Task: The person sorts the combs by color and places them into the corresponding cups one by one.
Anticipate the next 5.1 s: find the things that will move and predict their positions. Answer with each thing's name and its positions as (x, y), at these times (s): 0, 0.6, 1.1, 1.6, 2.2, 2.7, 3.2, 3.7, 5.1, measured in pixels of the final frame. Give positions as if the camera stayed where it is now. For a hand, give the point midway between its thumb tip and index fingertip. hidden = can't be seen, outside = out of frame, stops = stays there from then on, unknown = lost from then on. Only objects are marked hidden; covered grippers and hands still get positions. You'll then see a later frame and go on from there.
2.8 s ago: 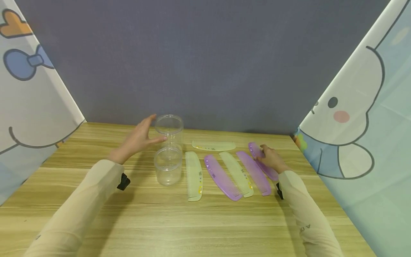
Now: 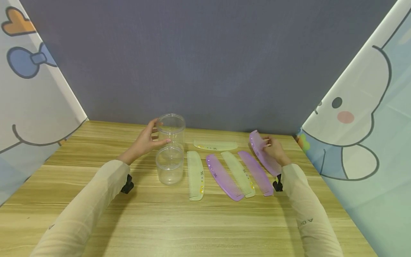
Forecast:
purple comb: (263, 153) (259, 148) (250, 145) (241, 142) (228, 139) (219, 134) (211, 127) (207, 118) (192, 89)
right hand: (266, 145) (260, 138) (251, 135) (242, 133) (229, 129) (220, 123) (211, 117) (208, 107) (195, 80)

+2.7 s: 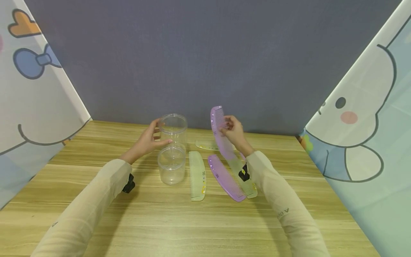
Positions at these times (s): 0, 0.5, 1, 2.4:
purple comb: (220, 134) (212, 127) (208, 118) (194, 89)
right hand: (221, 123) (213, 117) (210, 107) (197, 80)

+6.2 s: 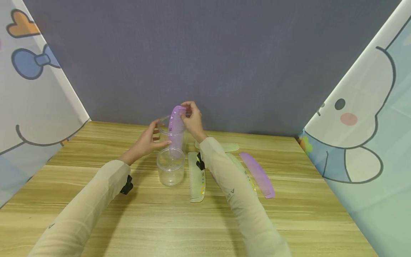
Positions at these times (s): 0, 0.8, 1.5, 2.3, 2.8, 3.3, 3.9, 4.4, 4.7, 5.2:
right hand: (179, 109) (181, 110) (190, 115) (208, 139) (214, 153) (216, 164) stops

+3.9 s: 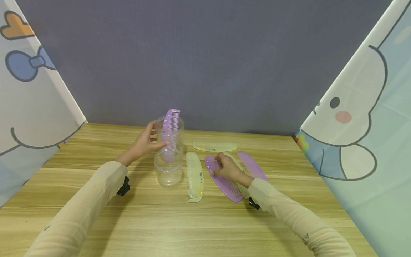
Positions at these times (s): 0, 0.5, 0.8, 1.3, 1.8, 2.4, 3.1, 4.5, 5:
purple comb: (222, 180) (223, 180) (222, 180) (222, 180) (222, 180) (223, 179) (222, 176) (211, 147) (207, 134)
right hand: (213, 169) (213, 168) (212, 167) (212, 167) (213, 166) (215, 162) (216, 157) (211, 131) (207, 118)

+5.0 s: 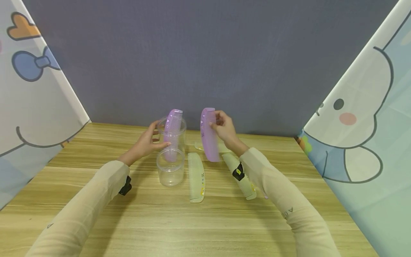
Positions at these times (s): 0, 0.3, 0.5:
purple comb: (209, 135) (206, 126) (204, 120)
right hand: (209, 119) (208, 110) (207, 104)

